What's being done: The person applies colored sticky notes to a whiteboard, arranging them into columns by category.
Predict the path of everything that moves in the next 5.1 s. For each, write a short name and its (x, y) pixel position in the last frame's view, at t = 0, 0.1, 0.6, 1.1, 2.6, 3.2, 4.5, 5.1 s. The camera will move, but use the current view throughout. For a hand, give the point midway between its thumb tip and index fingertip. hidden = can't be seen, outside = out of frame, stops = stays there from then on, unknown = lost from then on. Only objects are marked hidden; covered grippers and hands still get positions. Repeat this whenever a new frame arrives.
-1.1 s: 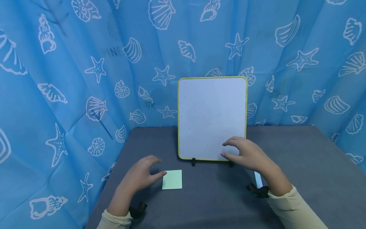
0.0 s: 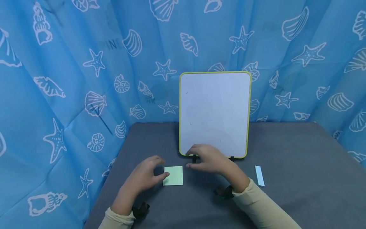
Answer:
left hand: (171, 169) (172, 170) (175, 173) (176, 176) (176, 179) (175, 180) (171, 175) (172, 177)
right hand: (190, 162) (188, 165) (186, 173) (184, 178) (183, 182) (183, 180) (185, 172) (185, 173)

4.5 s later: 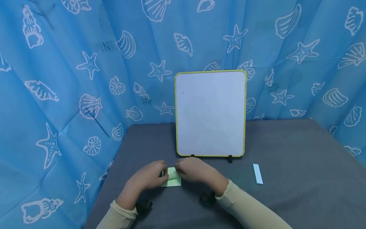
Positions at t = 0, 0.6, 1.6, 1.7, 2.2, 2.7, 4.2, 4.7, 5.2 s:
green square sticky note: (172, 174) (172, 174) (172, 174) (172, 174) (172, 174) (172, 173) (174, 168) (174, 167) (174, 165)
left hand: (169, 177) (170, 178) (171, 178) (171, 178) (171, 178) (172, 176) (174, 186) stops

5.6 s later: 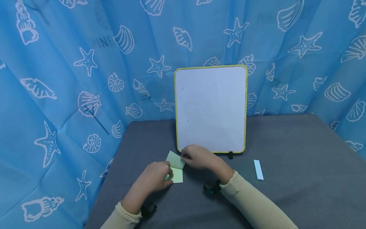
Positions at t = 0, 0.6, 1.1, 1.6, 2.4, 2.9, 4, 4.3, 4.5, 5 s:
green square sticky note: (176, 160) (176, 156) (178, 148) (180, 144) (188, 130) (190, 128) (192, 119) (195, 116) (194, 114) (193, 108)
left hand: (176, 180) (176, 180) (177, 180) (177, 180) (177, 180) (177, 180) (177, 180) (179, 176) (182, 170) (189, 150)
right hand: (185, 161) (188, 157) (189, 151) (192, 144) (201, 132) (203, 130) (206, 122) (207, 119) (207, 118) (205, 111)

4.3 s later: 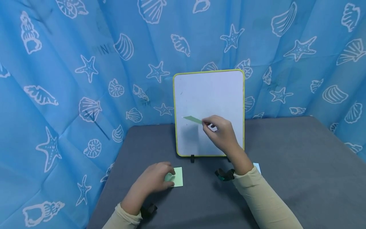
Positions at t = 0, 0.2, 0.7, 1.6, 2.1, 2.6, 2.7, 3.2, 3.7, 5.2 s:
green square sticky note: (193, 120) (193, 118) (192, 112) (195, 103) (195, 105) stops
left hand: (178, 180) (181, 174) (188, 153) (190, 112) (193, 108) (194, 108) (193, 108) stops
right hand: (206, 122) (206, 121) (203, 115) (204, 108) (203, 110) (202, 111) (202, 112) (202, 114) (201, 114) (196, 105)

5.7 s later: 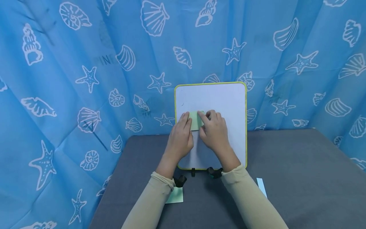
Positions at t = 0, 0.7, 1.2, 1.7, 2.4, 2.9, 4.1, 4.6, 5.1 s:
left hand: (194, 124) (194, 124) (191, 135) (179, 154) (176, 169) (176, 181) (172, 199) stops
right hand: (204, 118) (209, 117) (200, 133) (190, 148) (184, 161) (185, 168) (180, 197) stops

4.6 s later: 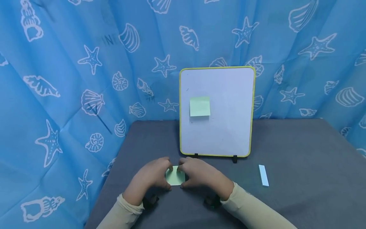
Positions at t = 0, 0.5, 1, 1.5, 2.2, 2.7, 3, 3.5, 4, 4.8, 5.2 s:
left hand: (175, 182) (176, 182) (175, 180) (176, 180) (175, 177) (173, 176) (174, 176) (174, 177) (174, 177) (175, 176) (175, 173)
right hand: (183, 181) (183, 180) (183, 180) (183, 180) (182, 179) (184, 174) (184, 173) (184, 174) (185, 175) (184, 176) (182, 172)

